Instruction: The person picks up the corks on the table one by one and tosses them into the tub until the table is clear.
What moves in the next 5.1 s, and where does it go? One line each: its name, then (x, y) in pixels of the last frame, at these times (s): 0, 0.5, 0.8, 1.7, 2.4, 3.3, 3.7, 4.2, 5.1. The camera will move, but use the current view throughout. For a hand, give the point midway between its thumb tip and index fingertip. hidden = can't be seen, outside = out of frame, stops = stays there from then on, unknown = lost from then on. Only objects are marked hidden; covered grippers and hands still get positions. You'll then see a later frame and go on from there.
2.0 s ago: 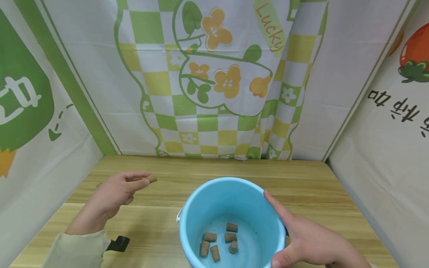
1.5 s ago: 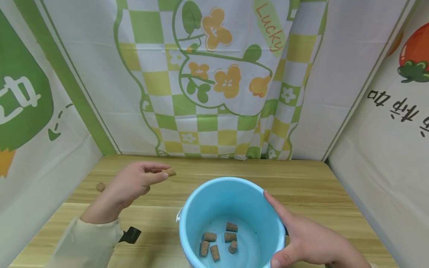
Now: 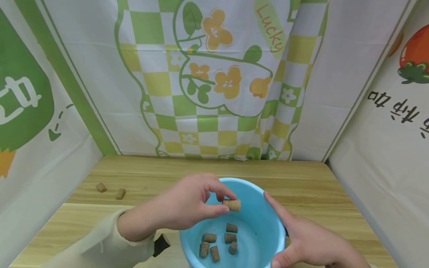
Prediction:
brown cork: (232, 205) (246, 239) stops
left hand: (226, 205) (240, 208) (235, 204) (203, 184) (130, 154) (58, 178) (78, 191) (90, 189) (97, 184)

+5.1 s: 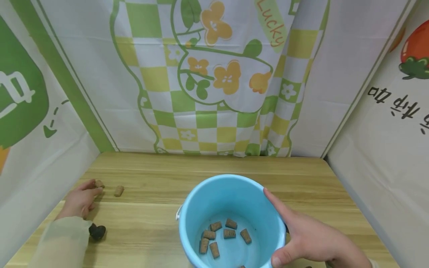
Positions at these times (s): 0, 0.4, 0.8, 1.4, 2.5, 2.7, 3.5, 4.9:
brown cork: (99, 184) (101, 185) (101, 185) (102, 186) (95, 189) (98, 186) (133, 161) (223, 201)
left hand: (95, 181) (98, 181) (97, 180) (98, 183) (91, 186) (95, 181) (133, 156) (220, 199)

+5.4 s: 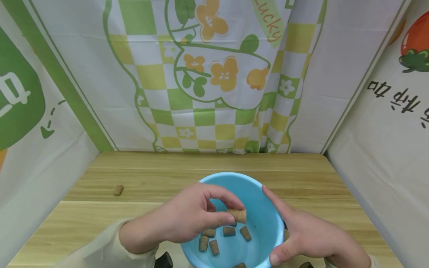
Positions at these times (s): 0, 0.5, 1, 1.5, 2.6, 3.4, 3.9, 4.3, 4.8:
brown cork: (237, 216) (220, 228) stops
brown cork: (119, 190) (119, 190) (119, 190) (119, 190) (119, 190) (121, 190) (129, 193) (132, 190) (142, 188)
left hand: (234, 211) (206, 176) (150, 154) (103, 164) (107, 190) (118, 185) (126, 189) (129, 188) (138, 186)

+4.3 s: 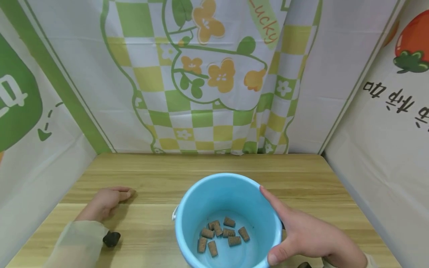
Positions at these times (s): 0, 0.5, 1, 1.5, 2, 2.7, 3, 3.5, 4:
brown cork: (130, 192) (140, 190) (152, 176) (171, 175) (199, 195) (230, 219) (234, 224) (240, 236) (245, 254)
left hand: (128, 189) (136, 187) (147, 174) (167, 173) (193, 193) (225, 218) (230, 224) (235, 224) (219, 213)

